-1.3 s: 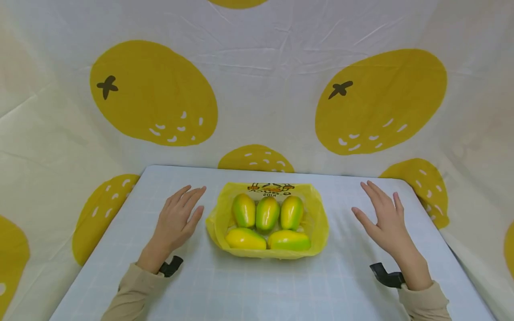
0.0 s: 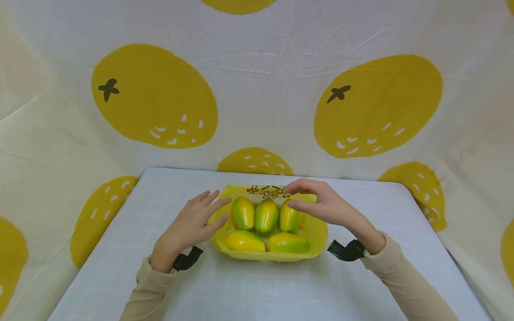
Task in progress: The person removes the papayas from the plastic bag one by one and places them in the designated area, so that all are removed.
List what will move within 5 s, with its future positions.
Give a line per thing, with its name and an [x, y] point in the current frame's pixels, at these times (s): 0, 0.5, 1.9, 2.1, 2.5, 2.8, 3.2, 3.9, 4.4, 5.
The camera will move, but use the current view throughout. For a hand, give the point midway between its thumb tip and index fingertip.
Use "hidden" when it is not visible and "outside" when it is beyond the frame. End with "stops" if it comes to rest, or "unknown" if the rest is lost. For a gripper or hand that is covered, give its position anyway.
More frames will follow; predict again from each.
yellow-green papaya: [288, 243] [288, 243] [286, 246] [285, 245] [283, 241] [282, 237] [285, 231] [294, 223] [304, 220] [327, 210]
right hand: [285, 203] [276, 227] [279, 249] [278, 247] [278, 244] [279, 237] [282, 231] [296, 224] [310, 220] [334, 208]

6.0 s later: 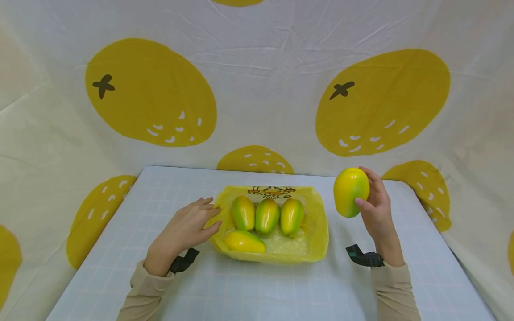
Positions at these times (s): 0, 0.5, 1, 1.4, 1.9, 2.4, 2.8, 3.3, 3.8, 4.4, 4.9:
yellow-green papaya: [351, 192] [352, 191] [348, 197] [347, 201] stops
right hand: [358, 183] [359, 181] [354, 186] [354, 190] stops

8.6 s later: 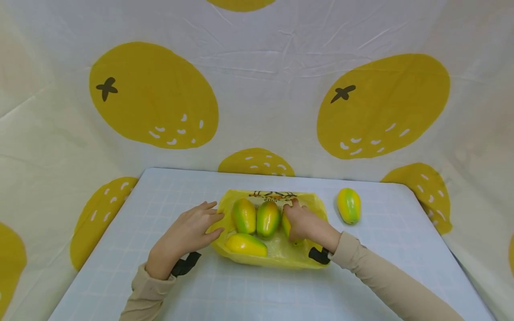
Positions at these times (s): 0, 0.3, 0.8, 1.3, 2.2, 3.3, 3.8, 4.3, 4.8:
yellow-green papaya: [292, 224] [292, 225] [291, 226] [290, 223] [299, 217] [318, 206] [340, 195] [366, 186] [381, 185]
right hand: [286, 227] [287, 228] [286, 231] [289, 227] [300, 219] [326, 209] [348, 199] [374, 190] [387, 188]

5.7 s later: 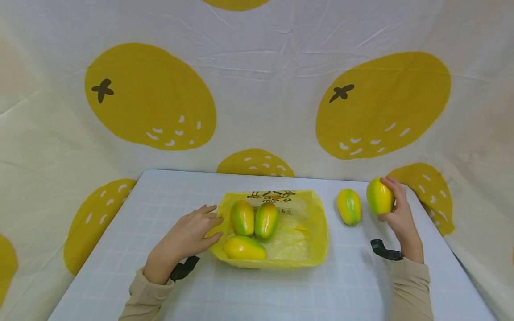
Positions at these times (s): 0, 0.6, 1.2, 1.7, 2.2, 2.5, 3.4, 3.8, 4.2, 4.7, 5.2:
yellow-green papaya: [380, 197] [374, 205] stops
right hand: [383, 199] [376, 205] [370, 207] [369, 209] [371, 207] [373, 206] [378, 199] [374, 189] [369, 186] [357, 187] [339, 189]

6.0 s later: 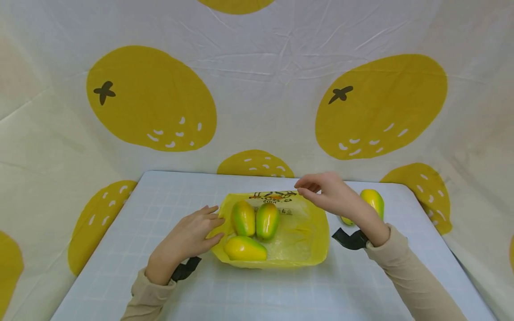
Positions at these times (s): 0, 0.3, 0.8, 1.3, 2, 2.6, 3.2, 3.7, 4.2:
yellow-green papaya: [267, 221] [267, 221] [267, 221] [267, 221] [266, 222] [266, 224] [267, 221] [272, 217] [282, 221]
right hand: [297, 193] [280, 200] [266, 212] [261, 220] [260, 227] [259, 227] [262, 225] [268, 220] [280, 224]

